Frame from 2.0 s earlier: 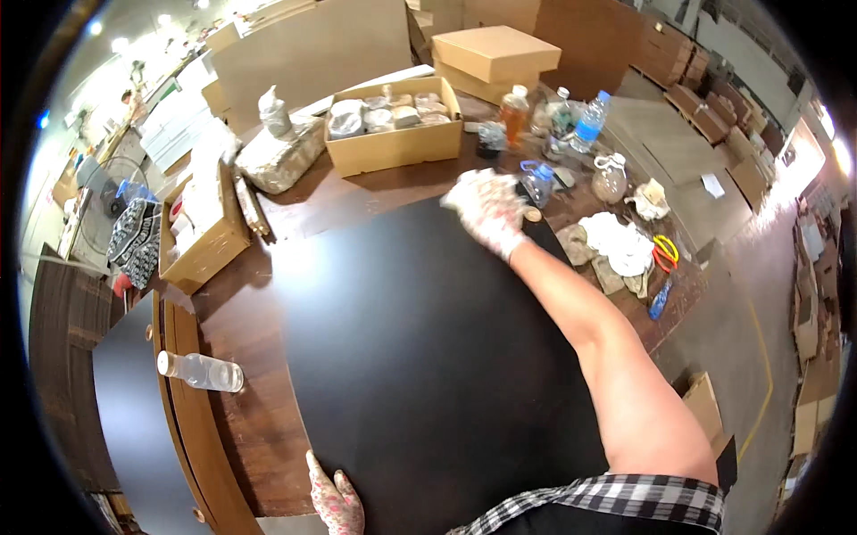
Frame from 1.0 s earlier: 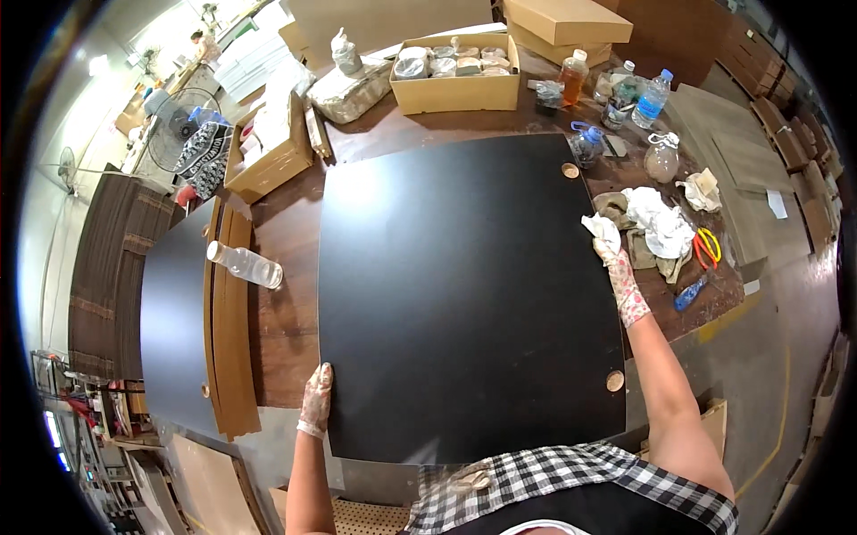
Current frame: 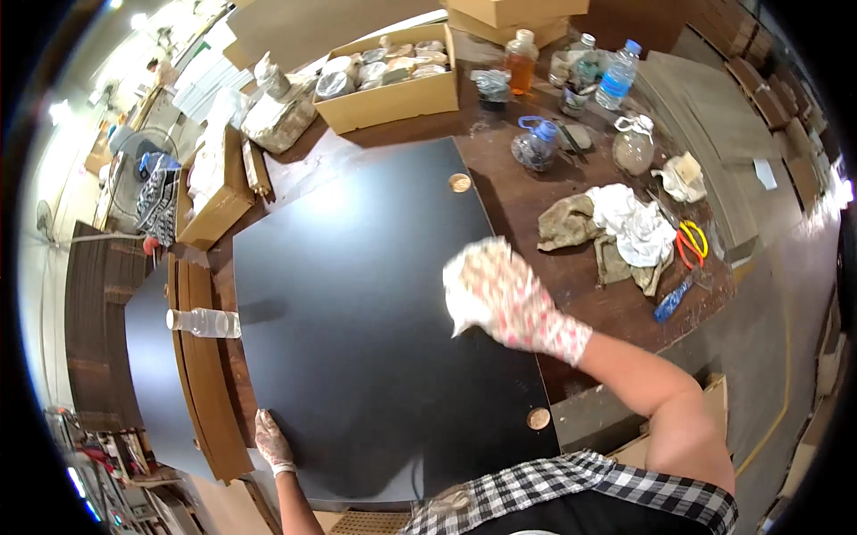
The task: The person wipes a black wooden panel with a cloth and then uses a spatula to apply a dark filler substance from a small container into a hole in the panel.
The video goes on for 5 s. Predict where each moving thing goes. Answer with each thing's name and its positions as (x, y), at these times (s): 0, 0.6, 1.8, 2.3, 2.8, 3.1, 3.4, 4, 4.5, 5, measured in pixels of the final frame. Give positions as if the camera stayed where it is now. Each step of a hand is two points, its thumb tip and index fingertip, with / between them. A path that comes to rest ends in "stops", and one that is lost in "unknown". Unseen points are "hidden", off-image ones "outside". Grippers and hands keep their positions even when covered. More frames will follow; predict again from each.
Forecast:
black wooden panel: (379, 321) (379, 323) (404, 310) (403, 297) (395, 315) stops
off-white wiping cloth: (469, 281) (443, 372) (423, 460) (590, 345) (569, 336) stops
bright white cloth: (633, 223) (633, 223) (633, 223) (633, 223) (638, 211) (593, 392) (544, 376) (531, 393) (536, 386) (524, 334)
left hand: (262, 412)/(259, 408) (263, 409)/(260, 404) (280, 394)/(270, 378) (271, 393)/(261, 379) (388, 341)/(374, 313) (415, 330)/(405, 300) (429, 332)/(417, 301) (422, 336)/(409, 305) stops
right hand: (474, 298)/(459, 266) (479, 367)/(461, 337) (489, 391)/(501, 385) (593, 303)/(606, 279) (642, 198)/(653, 178) (602, 356)/(611, 311) (542, 349)/(545, 328) (532, 365)/(536, 347) (535, 352)/(546, 336) (529, 299)/(536, 290)

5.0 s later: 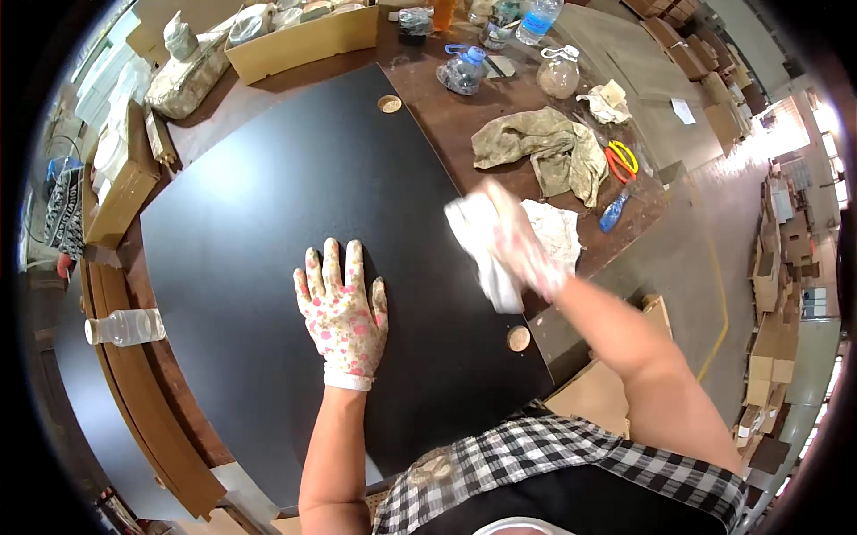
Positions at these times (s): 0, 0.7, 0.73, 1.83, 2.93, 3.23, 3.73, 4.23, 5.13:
bright white cloth: (482, 247) (386, 94) (380, 91) (343, 86) (175, 377) (139, 240) (211, 452) (275, 533) (581, 353)
left hand: (372, 282)/(353, 245) (376, 293)/(357, 248) (376, 293)/(357, 247) (392, 296)/(364, 252) (416, 277)/(415, 258) (433, 255)/(427, 222) (474, 259)/(473, 224) (396, 525)/(412, 504) (245, 418)/(214, 405)
right hand: (475, 216)/(480, 207) (373, 60)/(382, 61) (372, 59)/(381, 60) (341, 79)/(344, 63) (155, 292)/(148, 287) (151, 237)/(151, 231) (234, 410)/(219, 409) (301, 488)/(292, 491) (576, 325)/(585, 302)

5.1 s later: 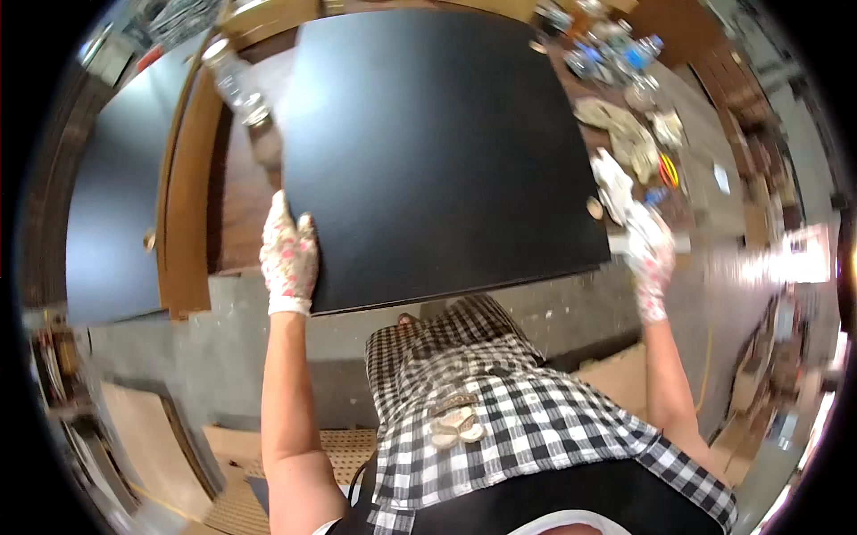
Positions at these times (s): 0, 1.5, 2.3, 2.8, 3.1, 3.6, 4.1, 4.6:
black wooden panel: (435, 154) (432, 151) (420, 161) (420, 158) (420, 156) (410, 155) (409, 169) (400, 172)
bright white cloth: (636, 241) (542, 118) (570, 234) (538, 263) (582, 242) (529, 196) (559, 148) (604, 228)
left hand: (303, 219)/(276, 195) (296, 223)/(270, 202) (280, 229)/(256, 214) unknown
right hand: (629, 233)/(637, 219) (532, 136)/(534, 121) (581, 259)/(576, 228) (543, 277)/(544, 268) (579, 243)/(580, 247) (542, 202)/(544, 186) (568, 156)/(566, 135) (599, 195)/(597, 180)

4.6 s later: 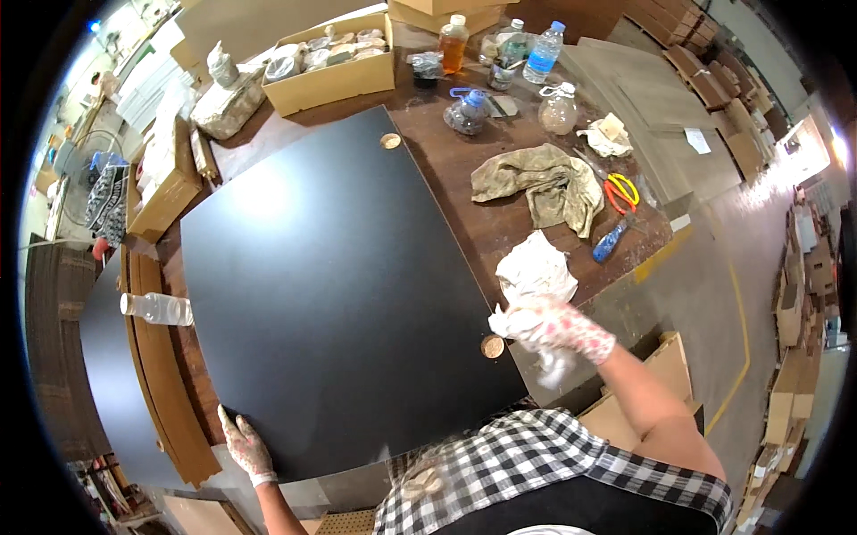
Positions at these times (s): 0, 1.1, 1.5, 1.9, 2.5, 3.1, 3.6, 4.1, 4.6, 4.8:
black wooden panel: (337, 294) (326, 297) (332, 297) (307, 286) stops
bright white cloth: (529, 334) (557, 176) stops
clear bottle top with blue cap and handle: (466, 111) (466, 111) (466, 111) (466, 111) (466, 111) (452, 113) (440, 89) (444, 95) stops
small cup of black filler: hidden hidden hidden hidden hidden (455, 126) (455, 124) (479, 153) (462, 166) (457, 167)
flat metal spatula: (498, 106) (498, 106) (498, 106) (498, 106) (498, 106) hidden hidden (485, 111) (490, 119) (500, 127)
left hand: (234, 421)/(215, 409) (236, 409)/(230, 400) (246, 353)/(236, 337) (397, 290)/(388, 255) (432, 254)/(415, 214) (477, 170)/(471, 159) (465, 141)/(427, 114) (501, 169)/(443, 133) (484, 178)/(442, 149) (478, 175)/(443, 150)
right hand: (509, 305)/(503, 287) (475, 294)/(484, 256) (462, 300)/(480, 258) (469, 281)/(471, 252) (501, 217)/(484, 212) (461, 102)/(456, 92) (445, 78)/(440, 68) (488, 127)/(491, 104) (508, 121)/(499, 125) (519, 129)/(507, 132)

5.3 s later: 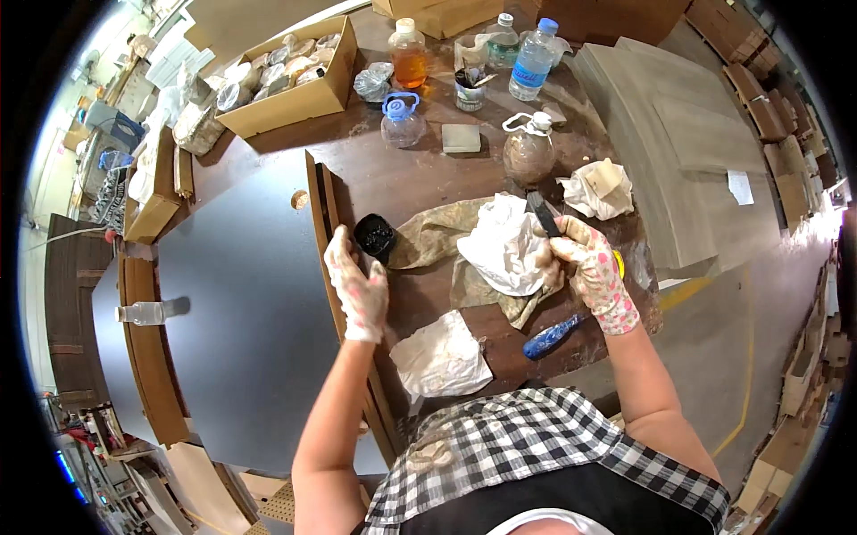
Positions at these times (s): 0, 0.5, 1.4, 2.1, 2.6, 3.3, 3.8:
stained olive rag: (442, 237) (455, 224) (470, 233) (455, 230) (426, 226) stops
small cup of black filler: (374, 237) (371, 233) (371, 233) (371, 233) (378, 234) (380, 264) (375, 266)
flat metal spatula: (544, 214) (465, 255) hidden (484, 244) (411, 185) (400, 237) (412, 256)
left hand: (380, 260)/(352, 225) (432, 239)/(431, 241) (465, 233)/(472, 238) (452, 237)/(458, 235) (392, 264)/(345, 245) (413, 285)/(376, 247) (406, 282)/(366, 249)
right hand: (553, 236)/(536, 225) (472, 269)/(462, 268) (482, 271)/(481, 273) (498, 258)/(491, 262) (421, 200)/(416, 206) (416, 231)/(392, 217) (418, 246)/(404, 240)

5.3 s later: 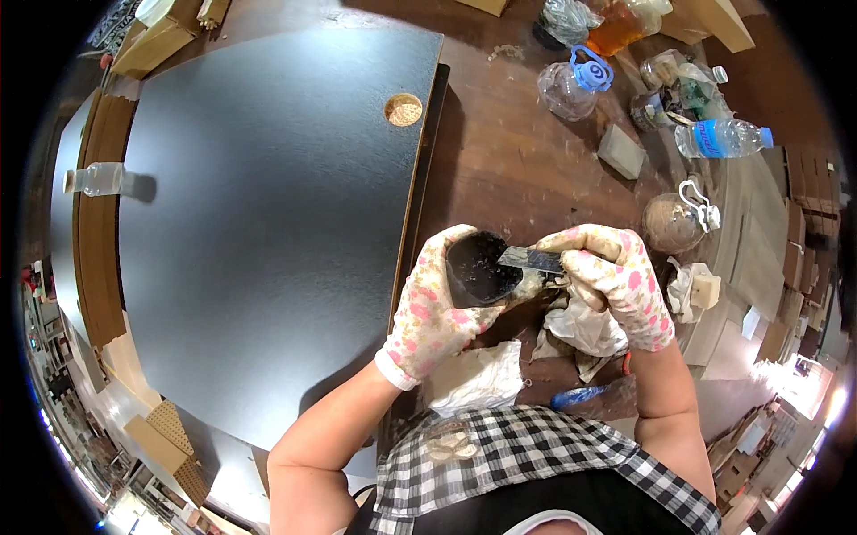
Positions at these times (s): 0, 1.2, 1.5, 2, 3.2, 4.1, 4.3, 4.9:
small cup of black filler: (482, 269) (493, 280) (496, 282) (497, 283) (483, 274) (486, 277) (489, 278) (494, 282)
flat metal spatula: (532, 259) (459, 143) (450, 145) (449, 147) (505, 258) (490, 109) (468, 98) (458, 100)
left hand: (502, 301)/(471, 233) (517, 309)/(483, 241) (519, 313)/(487, 243) (522, 315)/(487, 245) (507, 301)/(469, 234) (508, 307)/(471, 239) (511, 307)/(473, 241) (513, 311)/(479, 247)
right hand: (565, 256)/(544, 252) (497, 166)/(467, 139) (491, 165)/(457, 141) (498, 166)/(455, 141) (552, 280)/(517, 253) (521, 137)/(491, 106) (507, 123)/(471, 93) (501, 123)/(464, 97)

